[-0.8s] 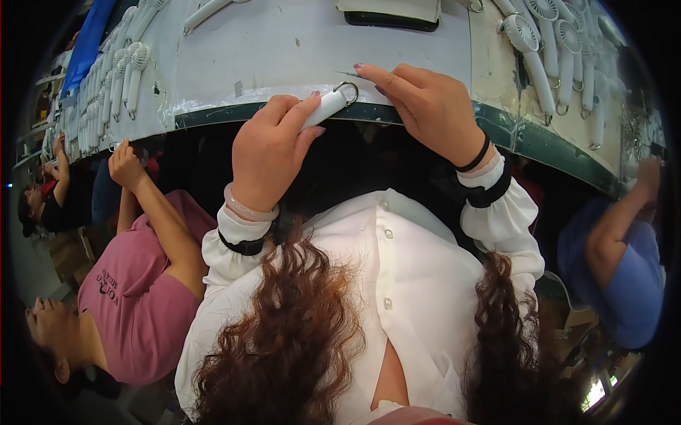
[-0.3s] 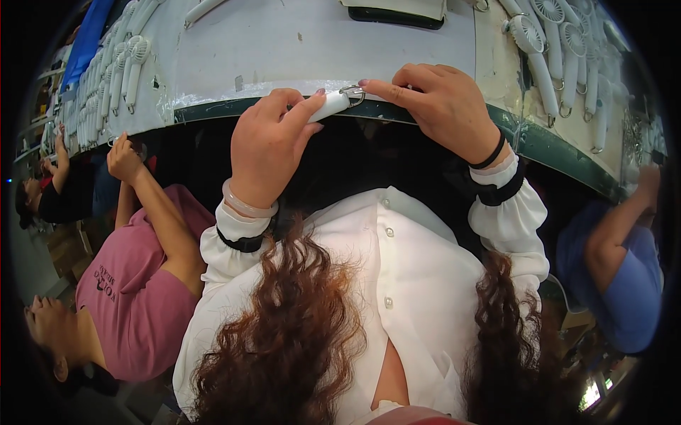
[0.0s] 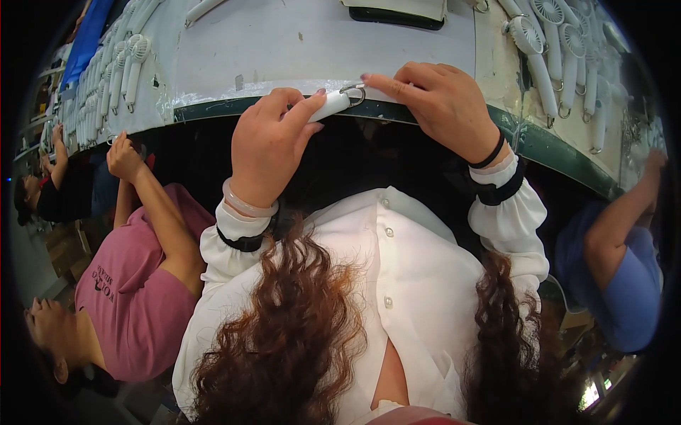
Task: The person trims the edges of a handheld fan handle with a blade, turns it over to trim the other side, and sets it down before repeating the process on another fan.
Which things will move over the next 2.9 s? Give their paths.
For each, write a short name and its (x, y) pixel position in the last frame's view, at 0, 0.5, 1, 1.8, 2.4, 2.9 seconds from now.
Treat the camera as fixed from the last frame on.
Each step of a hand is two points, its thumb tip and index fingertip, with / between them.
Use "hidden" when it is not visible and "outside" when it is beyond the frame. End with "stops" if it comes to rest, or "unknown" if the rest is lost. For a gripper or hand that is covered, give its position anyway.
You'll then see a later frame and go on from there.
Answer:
white handheld fan with metal loop: (326, 106) (328, 107) (326, 103) (333, 102) (340, 97) (345, 102)
metal utility knife: (378, 87) (381, 78) (394, 74) (405, 64) (413, 78) (411, 75)
left hand: (313, 127)/(321, 97) (323, 125)/(326, 96) (321, 117)/(316, 92) (348, 106)/(334, 83) (358, 105)/(344, 74) (371, 113)/(344, 74)
right hand: (402, 90)/(368, 77) (380, 91)/(368, 71) (378, 94)/(370, 70) (368, 100)/(370, 62) (378, 112)/(377, 87) (379, 95)/(366, 73)

